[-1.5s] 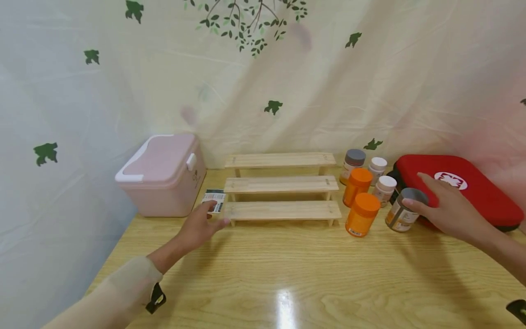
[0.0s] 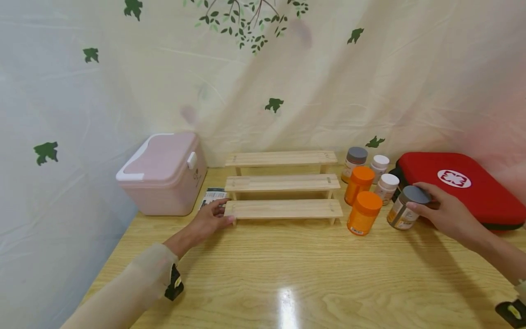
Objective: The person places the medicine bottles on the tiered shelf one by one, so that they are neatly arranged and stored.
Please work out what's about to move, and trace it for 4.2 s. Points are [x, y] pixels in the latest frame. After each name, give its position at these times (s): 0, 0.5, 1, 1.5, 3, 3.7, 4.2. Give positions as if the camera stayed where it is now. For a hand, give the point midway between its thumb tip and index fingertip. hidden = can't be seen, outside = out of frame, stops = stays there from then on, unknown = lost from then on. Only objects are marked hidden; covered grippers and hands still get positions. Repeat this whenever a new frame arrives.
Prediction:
large gray-capped bottle: [408, 207] [408, 208] [417, 197] [426, 167] [308, 129] [269, 134] [260, 139]
right hand: [410, 194] [411, 196] [423, 184] [433, 153] [310, 113] [267, 119] [254, 127]

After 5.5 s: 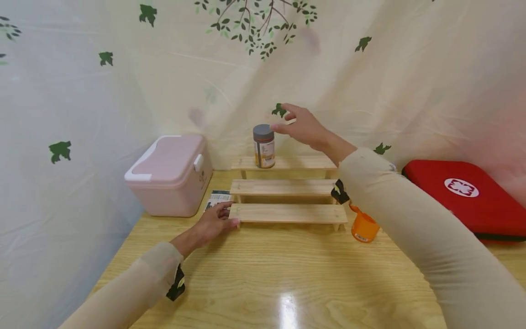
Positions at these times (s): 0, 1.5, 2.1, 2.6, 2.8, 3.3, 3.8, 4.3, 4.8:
large orange bottle: [365, 227] [365, 227] [365, 227] [366, 219] [367, 219] [367, 220] [376, 209] [361, 189] [339, 164]
right hand: [277, 116] [384, 183] [375, 205] [370, 207] [369, 207] [372, 206] [382, 197] [368, 176] [345, 149]

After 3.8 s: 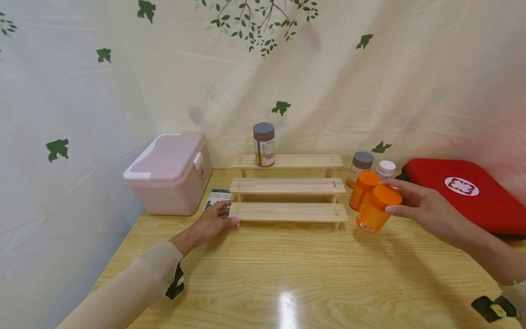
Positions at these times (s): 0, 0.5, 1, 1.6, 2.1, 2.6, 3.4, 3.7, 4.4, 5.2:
large orange bottle: [378, 208] [364, 188] [341, 162] [316, 142] [309, 141] stops
right hand: [383, 195] [369, 175] [346, 148] [318, 127] [309, 125] [307, 128] [312, 126] [332, 130] [385, 156] [370, 173]

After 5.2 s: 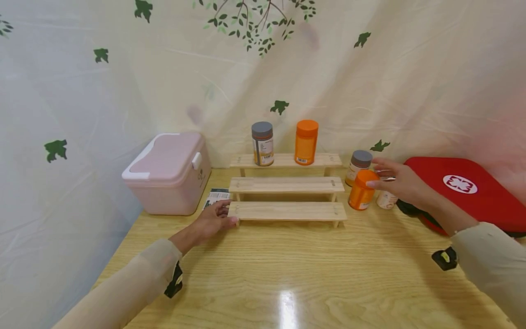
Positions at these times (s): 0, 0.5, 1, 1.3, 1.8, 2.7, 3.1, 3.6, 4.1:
smaller orange bottle: [362, 190] [363, 190] [363, 190] [363, 191] [368, 194] [348, 176] [312, 169] [278, 168] [266, 170]
right hand: [368, 171] [362, 176] [361, 176] [361, 177] [368, 179] [351, 161] [313, 154] [275, 155] [262, 156]

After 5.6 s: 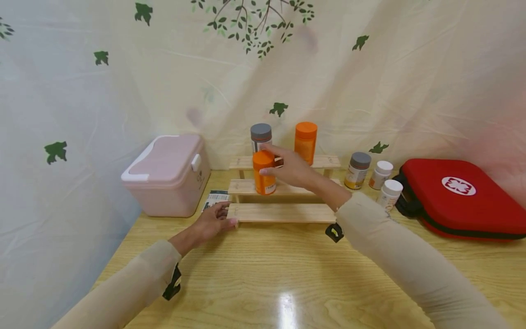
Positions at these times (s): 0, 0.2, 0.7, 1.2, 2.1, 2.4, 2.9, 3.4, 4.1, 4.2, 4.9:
small white bottle: [390, 195] [390, 195] [390, 195] [390, 195] [387, 196] [388, 196] [387, 197] [385, 186] [345, 175] [340, 173] [305, 176]
right hand: [261, 157] [274, 159] [330, 167] [381, 177] [389, 181] [387, 185] [386, 187] [384, 178] [344, 168] [337, 167] [303, 170]

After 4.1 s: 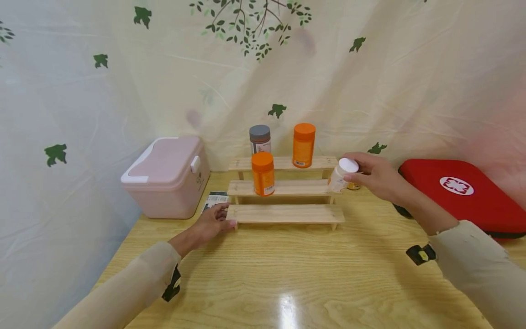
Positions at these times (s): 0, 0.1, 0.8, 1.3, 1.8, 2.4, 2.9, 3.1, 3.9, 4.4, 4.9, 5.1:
small white bottle: [343, 175] [338, 174] [303, 177] stops
small gray-capped bottle: [354, 183] [354, 183] [354, 183] [354, 183] [354, 183] [354, 183] [354, 183] [354, 183] [354, 183] [354, 183] [352, 169] [356, 170]
right hand: [342, 169] [336, 168] [301, 171] [299, 170] [299, 170] [329, 168] [368, 178] [375, 179] [368, 151] [355, 154] [354, 160] [354, 162]

